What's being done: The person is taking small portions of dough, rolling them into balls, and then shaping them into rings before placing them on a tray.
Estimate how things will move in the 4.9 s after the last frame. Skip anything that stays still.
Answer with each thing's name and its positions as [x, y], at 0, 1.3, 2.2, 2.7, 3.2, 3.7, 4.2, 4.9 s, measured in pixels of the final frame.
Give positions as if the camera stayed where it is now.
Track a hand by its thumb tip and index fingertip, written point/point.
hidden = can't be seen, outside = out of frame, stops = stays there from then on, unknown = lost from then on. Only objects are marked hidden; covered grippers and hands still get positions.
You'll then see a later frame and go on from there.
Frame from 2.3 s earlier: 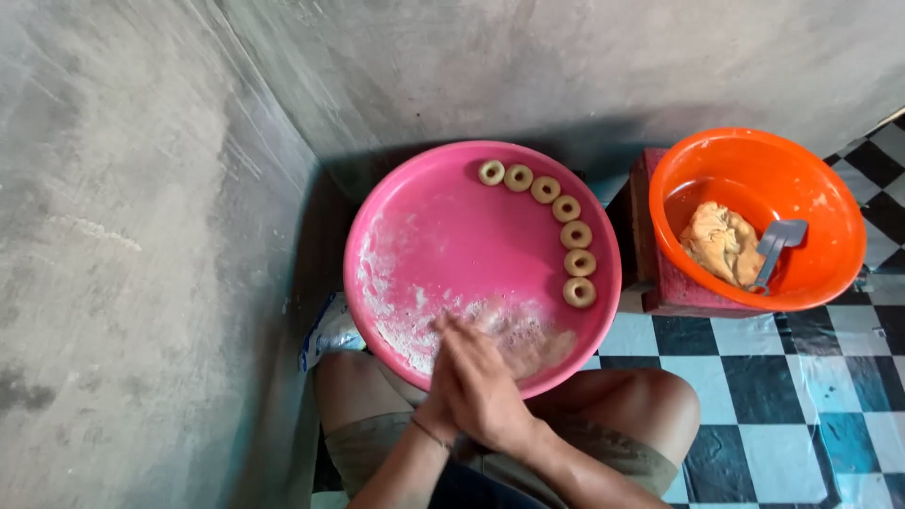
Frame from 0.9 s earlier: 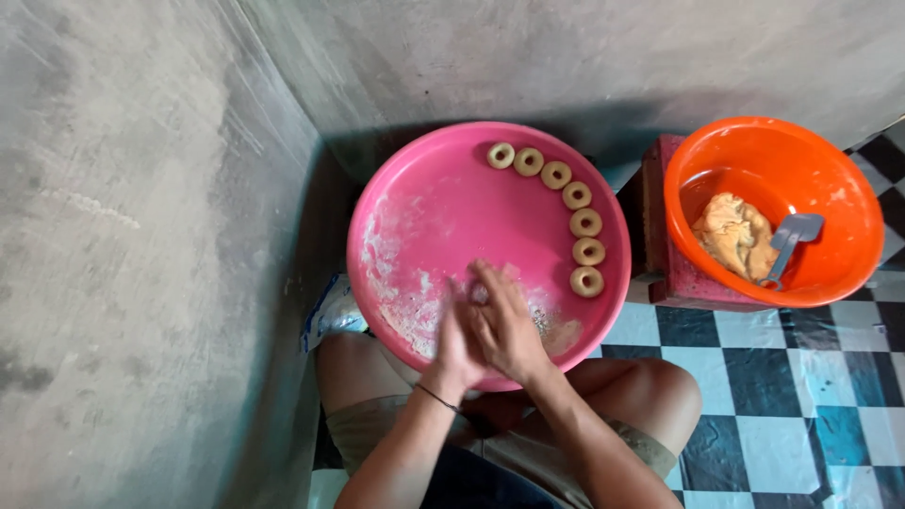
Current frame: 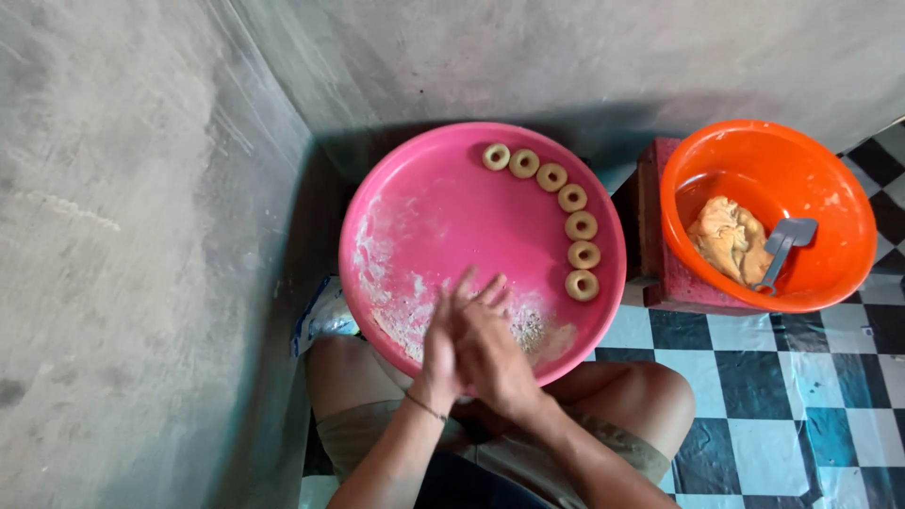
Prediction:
small piece of pale doughnut dough: hidden [493, 307] [473, 301] [473, 307] [483, 307] [481, 312] [428, 296] [406, 301]
left hand: [442, 285]/[477, 265] [492, 270]/[509, 223] [455, 259]/[492, 238] [450, 257]/[498, 234] [447, 262]/[504, 246] [441, 255]/[491, 233] [381, 249]/[422, 224] [343, 253]/[395, 225]
right hand: [464, 338]/[453, 340] [485, 321]/[498, 274] [488, 341]/[478, 304] [526, 310]/[510, 289] [488, 323]/[487, 295] [491, 339]/[482, 310] [521, 318]/[512, 288] [479, 330]/[475, 293]

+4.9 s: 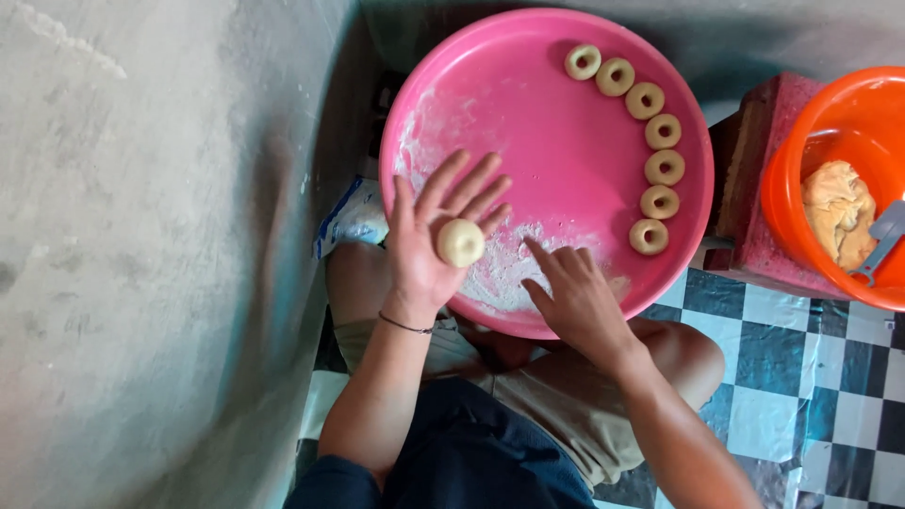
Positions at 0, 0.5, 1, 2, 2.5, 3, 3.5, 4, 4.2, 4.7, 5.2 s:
small piece of pale doughnut dough: [460, 243] [498, 254] [343, 225] [525, 249] [508, 250] [365, 249] [496, 250] [562, 280] [551, 253] [551, 221] [561, 250]
left hand: [394, 174]/[460, 149] [442, 187]/[509, 165] [256, 187]/[298, 144] [489, 172]/[546, 167] [450, 188]/[497, 174] [302, 211]/[328, 189] [457, 183]/[504, 173] [584, 214]/[616, 235] [557, 182]/[594, 188] [524, 169]/[597, 143] [513, 166]/[570, 155]
right hand: [525, 284]/[528, 243] [505, 309]/[500, 253] [446, 247]/[438, 218] [551, 283]/[537, 247] [625, 246]/[609, 222] [445, 264]/[421, 243] [533, 276]/[509, 253] [611, 277]/[579, 275] [591, 302]/[561, 258] [591, 293]/[597, 222] [546, 261]/[573, 224]

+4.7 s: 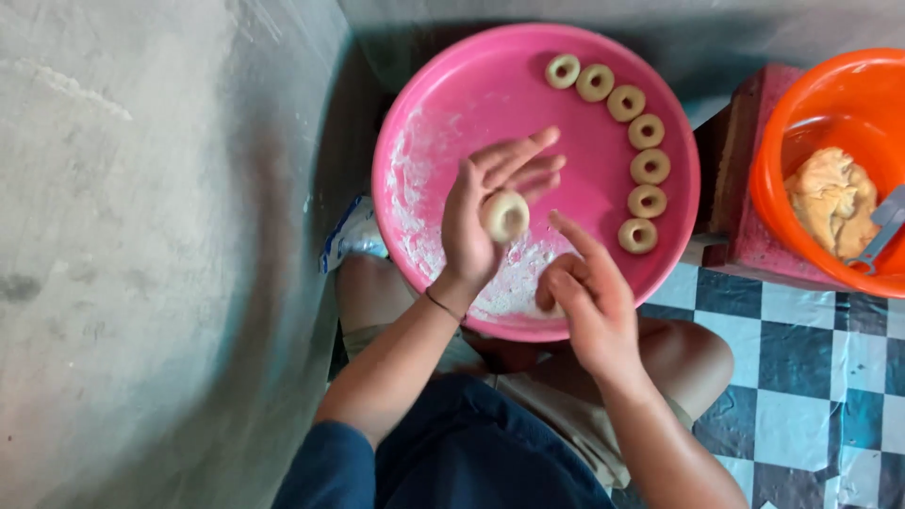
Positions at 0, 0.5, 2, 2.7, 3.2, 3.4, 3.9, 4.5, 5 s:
small piece of pale doughnut dough: [505, 216] [528, 246] [395, 243] [529, 254] [558, 269] [578, 258] [576, 258] [558, 258] [555, 266]
left hand: [474, 170]/[541, 143] [476, 171]/[532, 158] [374, 207]/[406, 191] [527, 222]/[555, 219] [545, 218]/[583, 214] [557, 252]/[566, 251] [567, 252]/[572, 256] [558, 262]/[553, 259] [553, 259]/[550, 271]
right hand: [551, 283]/[553, 216] [516, 258]/[539, 221] [457, 272]/[435, 245] [554, 285]/[531, 261] [560, 273]/[573, 240] [574, 266]/[586, 236] [567, 268]/[574, 232] [553, 269]/[556, 232] [556, 278]/[550, 237]

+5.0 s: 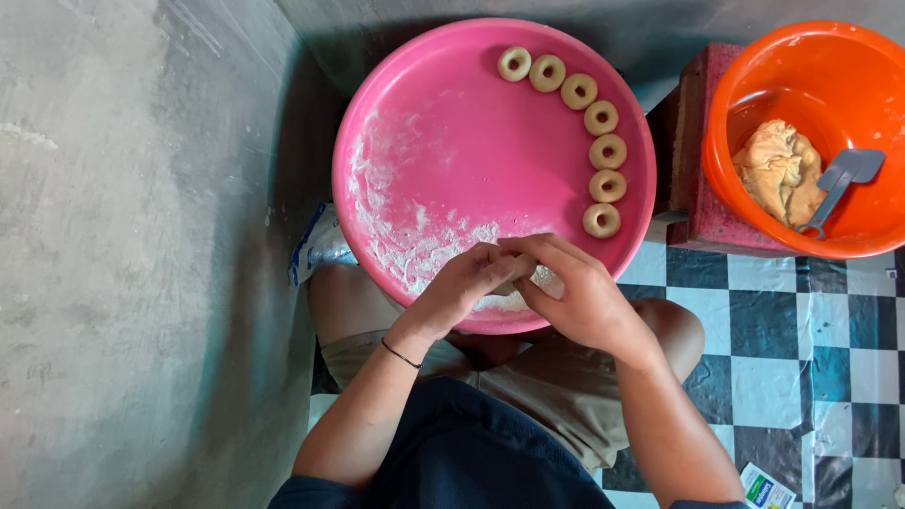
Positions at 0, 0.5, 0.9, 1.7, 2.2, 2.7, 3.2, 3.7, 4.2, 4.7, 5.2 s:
small piece of pale doughnut dough: [515, 269] [505, 265] [503, 271] [495, 269] [497, 272] [501, 272] [500, 274] [500, 275] [498, 280] [481, 266] [484, 271]
left hand: [511, 262]/[513, 273] [492, 250]/[518, 252] [481, 244]/[522, 247] [487, 250]/[509, 263] [487, 250]/[517, 260] [491, 255]/[516, 266] [487, 254]/[499, 277] [488, 255]/[510, 274] [478, 258]/[502, 279] [460, 216]/[505, 206] [466, 233]/[491, 235]
right hand: [517, 281]/[505, 241] [516, 277]/[512, 245] [507, 277]/[511, 238] [511, 275]/[506, 248] [513, 284]/[506, 250] [513, 284]/[508, 257] [518, 288]/[511, 256] [513, 285]/[509, 256] [511, 294]/[506, 262] [524, 278]/[519, 255] [501, 302]/[493, 273]

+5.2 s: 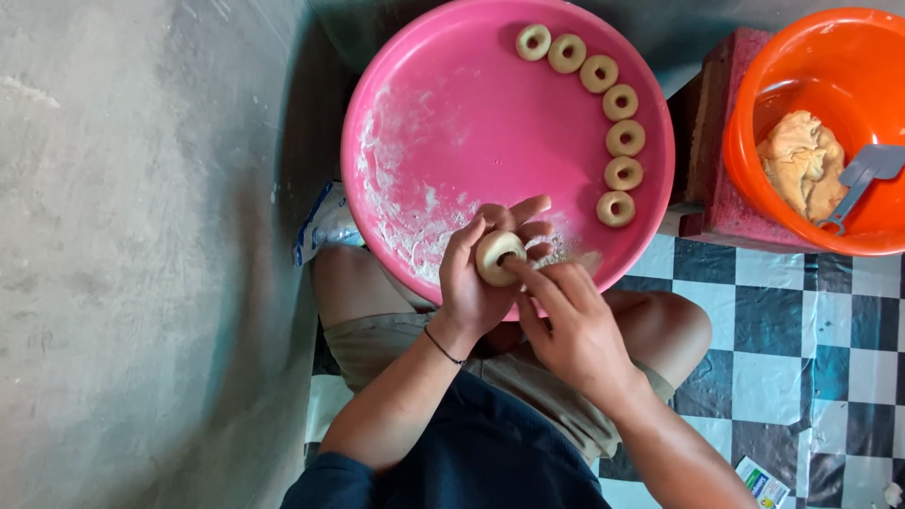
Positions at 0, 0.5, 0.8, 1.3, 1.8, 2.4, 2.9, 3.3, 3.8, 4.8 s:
small piece of pale doughnut dough: [499, 257] [503, 259] [504, 264] [509, 263] [512, 264] [513, 289] [502, 243] [512, 252] [512, 255] [534, 272]
left hand: [481, 217]/[508, 220] [481, 215]/[505, 214] [499, 235]/[526, 227] [504, 228]/[523, 226] [504, 224]/[536, 227] [503, 214]/[556, 203] [481, 204]/[529, 200] [493, 208]/[544, 195] [497, 213]/[531, 217] [520, 222]/[570, 213]
right hand: [516, 290]/[509, 260] [528, 292]/[511, 253] [524, 309]/[510, 266] [523, 302]/[514, 265] [520, 300]/[513, 270] [520, 296]/[530, 263] [524, 285]/[523, 255] [522, 278]/[523, 256] [528, 281]/[520, 255] [536, 267]/[536, 238]

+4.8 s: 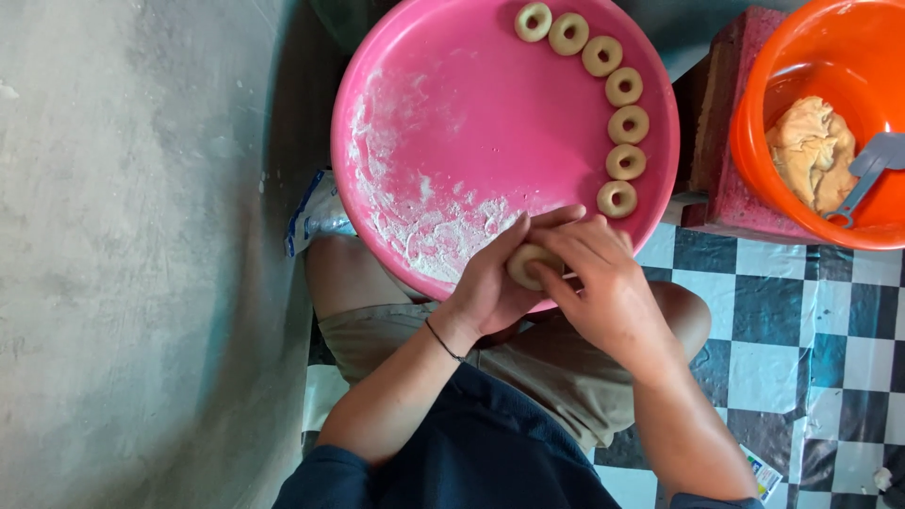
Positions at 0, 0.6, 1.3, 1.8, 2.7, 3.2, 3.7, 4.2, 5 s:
small piece of pale doughnut dough: [533, 266] [529, 239] [509, 250] [530, 256] [541, 263] [520, 252] [520, 248] [535, 259] [529, 242]
left hand: [519, 213]/[571, 203] [518, 219]/[552, 176] [501, 200]/[529, 218] [520, 211]/[565, 183] [520, 223]/[568, 173] [508, 220]/[541, 193] [508, 213]/[533, 223] [525, 211]/[576, 187] [515, 209]/[548, 214]
right hand: [536, 261]/[536, 231] [516, 272]/[530, 237] [539, 272]/[539, 241] [502, 285]/[537, 217] [498, 287]/[550, 226] [516, 279]/[527, 252] [508, 271]/[518, 243] [520, 303]/[565, 217] [528, 276]/[542, 250]

